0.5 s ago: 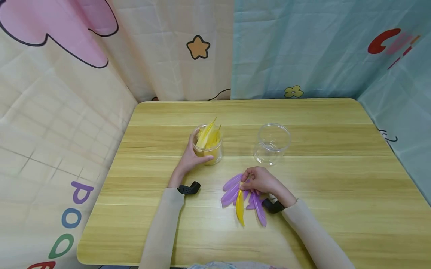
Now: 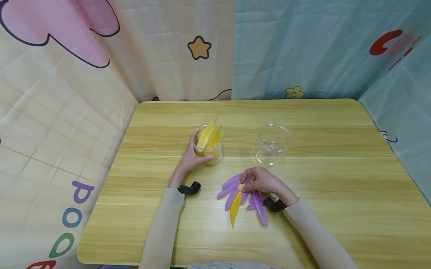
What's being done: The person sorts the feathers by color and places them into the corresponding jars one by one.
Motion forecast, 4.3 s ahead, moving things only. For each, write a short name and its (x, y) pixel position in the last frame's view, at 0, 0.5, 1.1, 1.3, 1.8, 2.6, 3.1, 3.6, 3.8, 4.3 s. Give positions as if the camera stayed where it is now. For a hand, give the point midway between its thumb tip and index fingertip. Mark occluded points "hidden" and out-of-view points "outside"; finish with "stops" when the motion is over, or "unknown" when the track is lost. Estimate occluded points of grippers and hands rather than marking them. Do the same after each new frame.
golden yellow feather: (235, 207) (244, 211) (247, 209) (252, 206) (251, 209) (232, 151) (211, 135) stops
right hand: (241, 188) (241, 191) (240, 192) (239, 194) (239, 198) (234, 133) (210, 120) (230, 127) (258, 124) (291, 130)

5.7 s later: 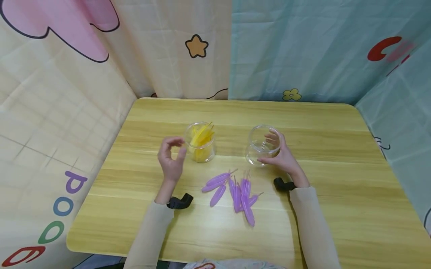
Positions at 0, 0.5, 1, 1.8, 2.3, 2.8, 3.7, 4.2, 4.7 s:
purple feather: (233, 190) (233, 190) (233, 190) (229, 193) (254, 153) (243, 178) (263, 133) (257, 153) (257, 153)
purple feather: (237, 201) (237, 201) (237, 201) (229, 200) (258, 168) (245, 196) stops

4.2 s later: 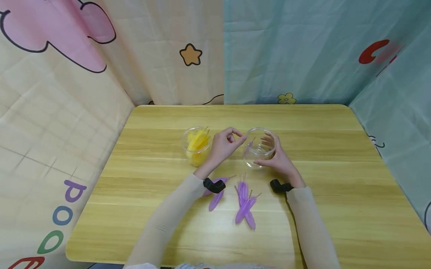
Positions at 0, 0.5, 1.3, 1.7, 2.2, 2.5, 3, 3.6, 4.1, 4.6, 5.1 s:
purple feather: (242, 197) (242, 197) (245, 203) (259, 197) (260, 149) (257, 135) (258, 153) stops
purple feather: (249, 217) (249, 217) (249, 217) (249, 217) (249, 217) (249, 217) (249, 217) (249, 217) (265, 200) (266, 194) (267, 193)
left hand: (243, 138) (236, 181) (233, 190) (231, 181) (234, 145) (235, 135) (242, 137) (248, 182) stops

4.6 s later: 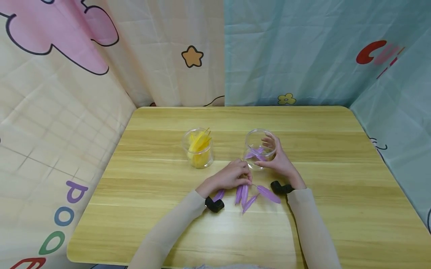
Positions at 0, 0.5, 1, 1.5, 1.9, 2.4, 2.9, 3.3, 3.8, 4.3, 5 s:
purple feather: (268, 194) (269, 194) (268, 182) (271, 192) (267, 183) (255, 142) (255, 143) (254, 148) stops
purple feather: (238, 194) (238, 194) (238, 194) (238, 194) (238, 194) (238, 194) (238, 194) (238, 194) (238, 194) (234, 193) (229, 194)
left hand: (250, 185) (249, 186) (249, 186) (248, 191) (245, 187) (235, 153) (239, 143) (244, 148) (243, 176) (244, 180) (244, 180)

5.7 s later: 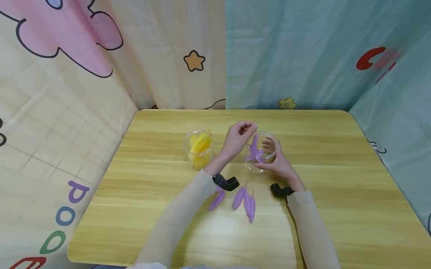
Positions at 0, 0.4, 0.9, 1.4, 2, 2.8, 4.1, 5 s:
purple feather: (254, 145) (258, 142) (256, 159) (256, 159) (256, 159) hidden hidden hidden
purple feather: (238, 198) (238, 198) (238, 198) (238, 198) (242, 181) (247, 164) (256, 156) (256, 156)
left hand: (255, 129) (257, 124) (243, 146) (248, 180) (247, 189) (251, 149) (247, 175) (246, 190)

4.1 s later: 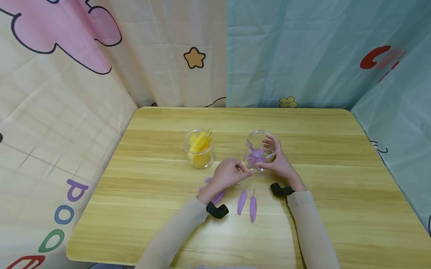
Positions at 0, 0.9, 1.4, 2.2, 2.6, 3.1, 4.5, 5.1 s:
purple feather: (242, 202) hidden hidden (254, 156) (260, 138) (256, 157) stops
left hand: (247, 174) (246, 189) (245, 190) (254, 139) (258, 123) (245, 156) (250, 191) (254, 191)

